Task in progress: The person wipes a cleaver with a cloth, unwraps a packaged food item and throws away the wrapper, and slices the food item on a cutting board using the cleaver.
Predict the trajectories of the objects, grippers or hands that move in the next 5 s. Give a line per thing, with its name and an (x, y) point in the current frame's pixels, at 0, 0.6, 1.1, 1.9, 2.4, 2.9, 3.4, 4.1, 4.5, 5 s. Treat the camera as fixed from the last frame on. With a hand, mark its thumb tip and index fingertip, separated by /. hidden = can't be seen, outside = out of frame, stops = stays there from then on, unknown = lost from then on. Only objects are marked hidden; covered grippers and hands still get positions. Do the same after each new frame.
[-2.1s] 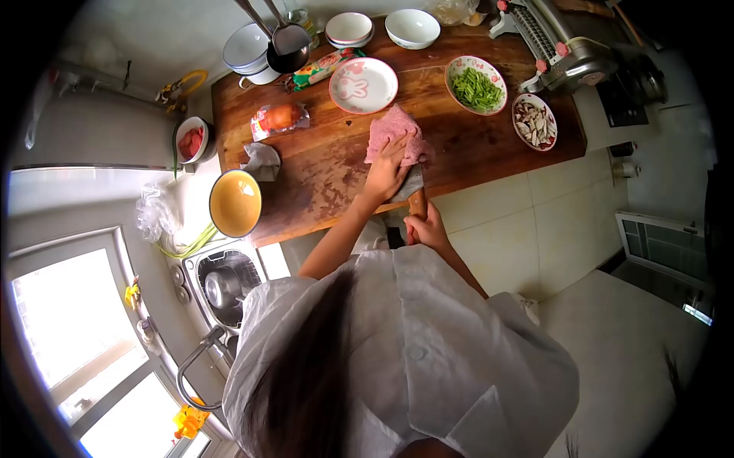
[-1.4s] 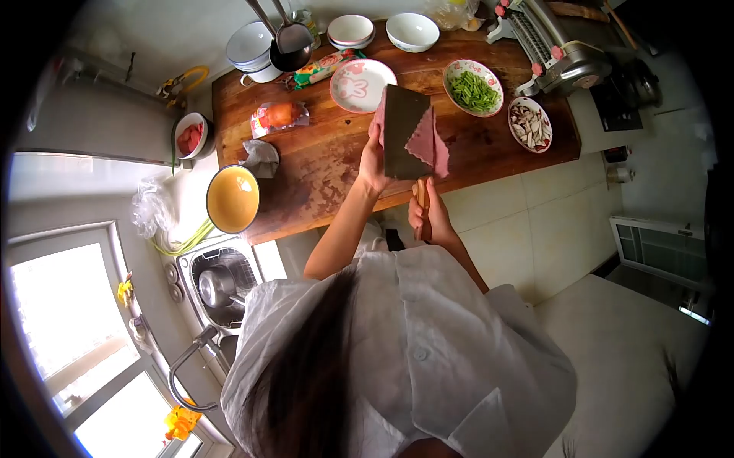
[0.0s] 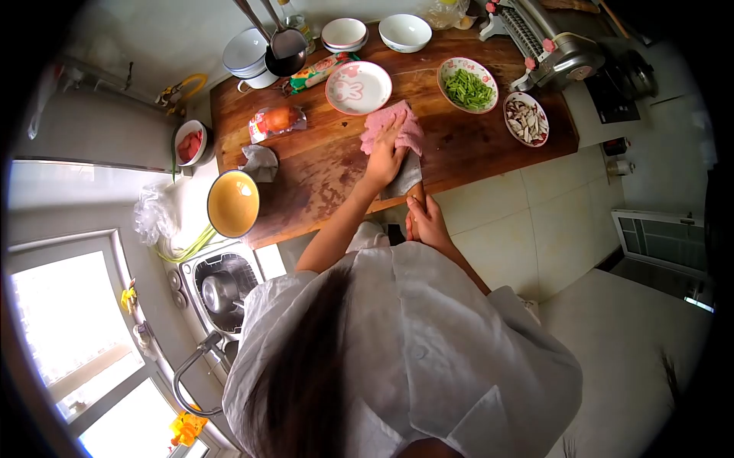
cleaver with wooden handle: (407, 172) (413, 131) (402, 109) (473, 143) (473, 134) stops
pink cloth: (392, 129) (407, 130) (394, 161) (356, 142) (355, 157) (350, 161) (347, 146) (432, 142) (416, 141) (480, 157)
pink-rimmed rabbit plate: (359, 88) (359, 88) (359, 88) (359, 88) (359, 88) (357, 88) (383, 75) stops
left hand: (402, 147)/(405, 116) (410, 151)/(417, 136) (376, 144)/(396, 138) (330, 132)/(351, 121) (331, 146)/(345, 137) (332, 154)/(343, 148) (347, 147)/(347, 137) (414, 128)/(416, 129) (382, 138)/(385, 133) (455, 172)/(457, 155)
right hand: (408, 198)/(409, 205) (418, 172)/(416, 180) (438, 143)/(423, 158) (498, 185)/(503, 167) (492, 160)/(501, 151) (380, 98)/(381, 102) (399, 95)/(404, 103) (429, 141)/(427, 137) (465, 138)/(466, 130) (473, 161)/(478, 158)

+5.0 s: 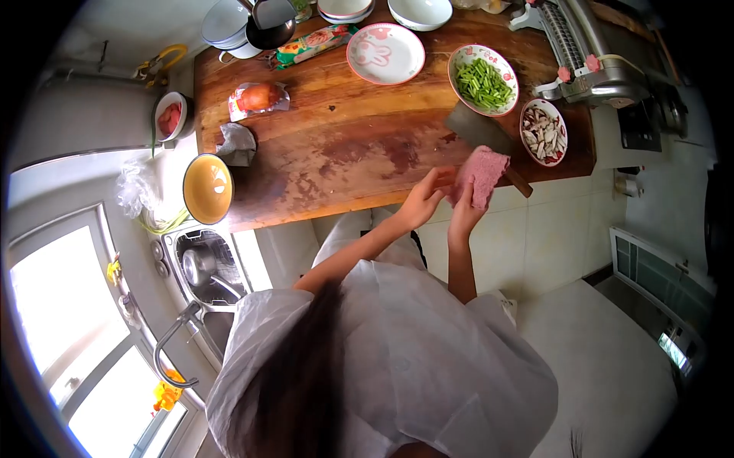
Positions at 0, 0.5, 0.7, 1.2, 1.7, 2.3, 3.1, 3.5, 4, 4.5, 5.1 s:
pink cloth: (481, 175) (389, 124) (324, 179) (366, 155) (362, 120) (272, 311) (284, 258) (292, 226) (222, 126) (210, 122) (210, 122)
orange ham in plastic pack: (259, 97) (259, 97) (259, 97) (259, 97) (259, 97) (259, 97) (259, 97) (259, 97) (261, 97) (263, 97) (321, 110)
left hand: (446, 191)/(454, 170) (330, 161)/(324, 150) (288, 177)/(283, 167) (338, 163)/(337, 146) (294, 185)/(294, 177) (243, 231)/(244, 225) (271, 237)/(261, 232) (281, 242)/(272, 222) (202, 127)/(187, 123) (265, 109)/(257, 76) (321, 98)/(325, 101)
right hand: (472, 179)/(478, 173) (367, 132)/(372, 112) (308, 210)/(301, 193) (364, 158)/(360, 152) (336, 130)/(345, 119) (268, 283)/(262, 277) (273, 271)/(265, 258) (285, 219)/(275, 215) (220, 119)/(224, 108) (291, 134)/(291, 140) (335, 124)/(343, 104)

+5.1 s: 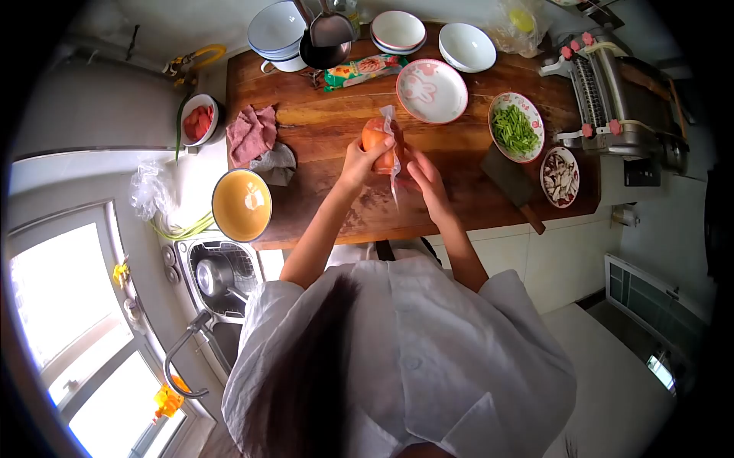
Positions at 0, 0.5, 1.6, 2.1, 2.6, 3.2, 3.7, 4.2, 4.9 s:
orange ham in plastic pack: (381, 147) (372, 155) (281, 122) stops
green printed sausage wrapper: (365, 71) (365, 71) (337, 107) (388, 146) (401, 169) (409, 169) (392, 162) (349, 148) (399, 160)
left hand: (389, 138)/(385, 138) (387, 150)/(375, 145) (343, 105)/(325, 98) (389, 149)/(382, 132) (402, 168)/(389, 139) (412, 142)/(413, 139) (355, 100)/(364, 109) (334, 96)/(336, 105) (395, 122)/(375, 122)
right hand: (402, 167)/(405, 145) (398, 181)/(392, 154) (350, 124)/(360, 94) (412, 134)/(404, 124) (436, 159)/(441, 155) (439, 149)/(443, 143) (418, 213)/(425, 216) (441, 150)/(438, 147) (417, 147)/(417, 162)

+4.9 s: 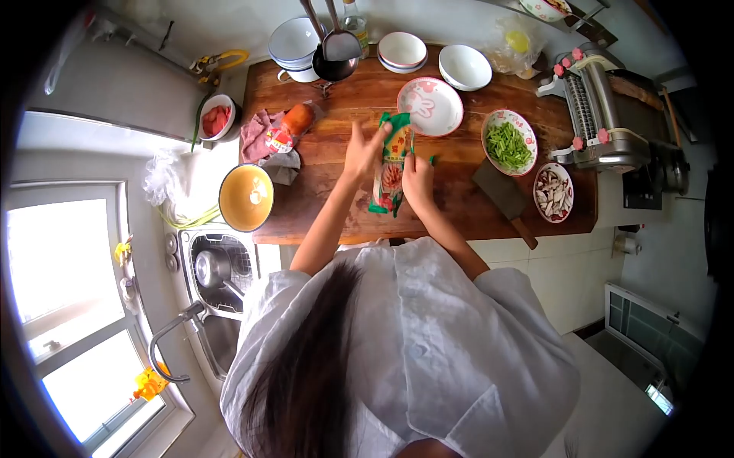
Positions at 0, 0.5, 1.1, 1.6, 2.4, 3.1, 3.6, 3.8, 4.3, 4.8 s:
green printed sausage wrapper: (392, 164) (385, 156) (386, 159) (388, 167) (369, 133) (361, 141) (356, 157) (346, 174) (373, 292) (375, 393)
white sausage with printed casing: hidden (383, 149) (399, 155) (406, 170) (441, 176) (462, 170) stops
left hand: (387, 125)/(372, 127) (364, 141)/(394, 153) (378, 150)/(389, 157) (385, 161)/(377, 178) (369, 155)/(353, 147) (360, 157)/(345, 139) (365, 171)/(352, 154) (357, 185)/(347, 168) (378, 316)/(364, 297) (383, 406)/(386, 404)
right hand: (407, 151)/(408, 165) (421, 152)/(409, 152) (418, 130)/(410, 122) (407, 174)/(411, 160) (461, 184)/(454, 181) (422, 177)/(430, 163) (365, 156)/(366, 151) (357, 172)/(354, 166) (369, 263)/(365, 258) (373, 388)/(367, 384)

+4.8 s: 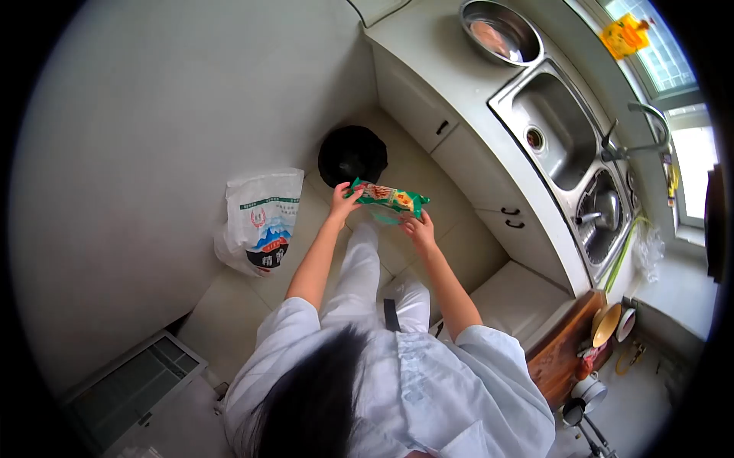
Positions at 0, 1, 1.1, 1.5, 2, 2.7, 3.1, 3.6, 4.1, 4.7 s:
cleaver with wooden handle: (451, 432) (451, 432) (451, 432) (451, 432) (451, 432) (453, 432) (466, 441) (506, 444) (522, 429) (525, 431)
white sausage with printed casing: (486, 424) (486, 424) (486, 424) (492, 424) (531, 449) outside outside (524, 411) (520, 400) (520, 402)
left hand: (361, 189)/(350, 182) (494, 337)/(495, 338) (501, 377)/(500, 378) (497, 415)/(496, 414) (545, 451)/(527, 456) outside outside (518, 415)/(528, 414) (513, 404)/(523, 406) (513, 405)/(521, 409)
right hand: (406, 214)/(410, 206) (492, 387)/(496, 388) (484, 418)/(488, 422) (493, 420)/(487, 427) (467, 455)/outside (421, 430)/(425, 436) (455, 432)/(451, 433) (491, 442)/(485, 438) (506, 434)/(496, 427) (511, 434)/(496, 429)

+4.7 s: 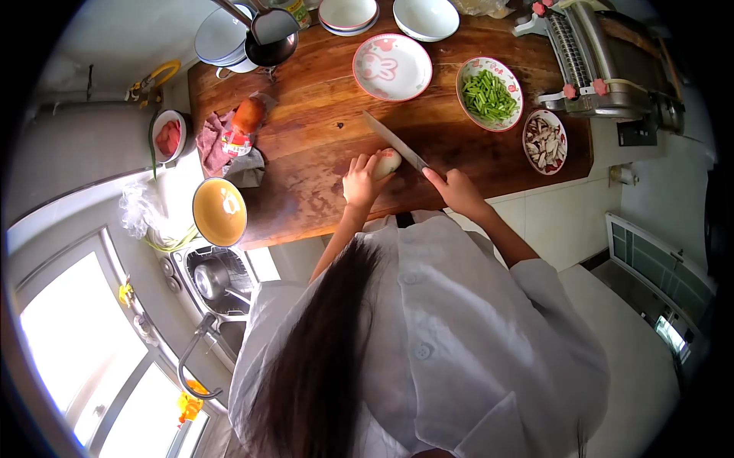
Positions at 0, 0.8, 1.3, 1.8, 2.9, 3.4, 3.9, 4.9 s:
cleaver with wooden handle: (397, 143) (400, 151) (421, 158) (424, 151) (440, 189) stops
white sausage with printed casing: (378, 166) (379, 166) (378, 170) (355, 170) (397, 172) (351, 174) (344, 185) (421, 183)
small clipped sausage tip: hidden hidden hidden hidden (430, 164) (452, 122) (438, 134) (513, 187)
left hand: (390, 174)/(380, 153) (389, 174)/(380, 153) (390, 175)/(378, 156) (363, 174)/(353, 157) (431, 190)/(409, 152) (344, 165)/(353, 145) (320, 170)/(342, 159) (427, 191)/(410, 159)
right hand: (424, 171)/(438, 185) (423, 179)/(432, 188) (434, 184)/(435, 185) (450, 186)/(465, 182) (435, 146)/(437, 165) (460, 113)/(457, 134) (434, 134)/(433, 138) (451, 181)/(459, 184)

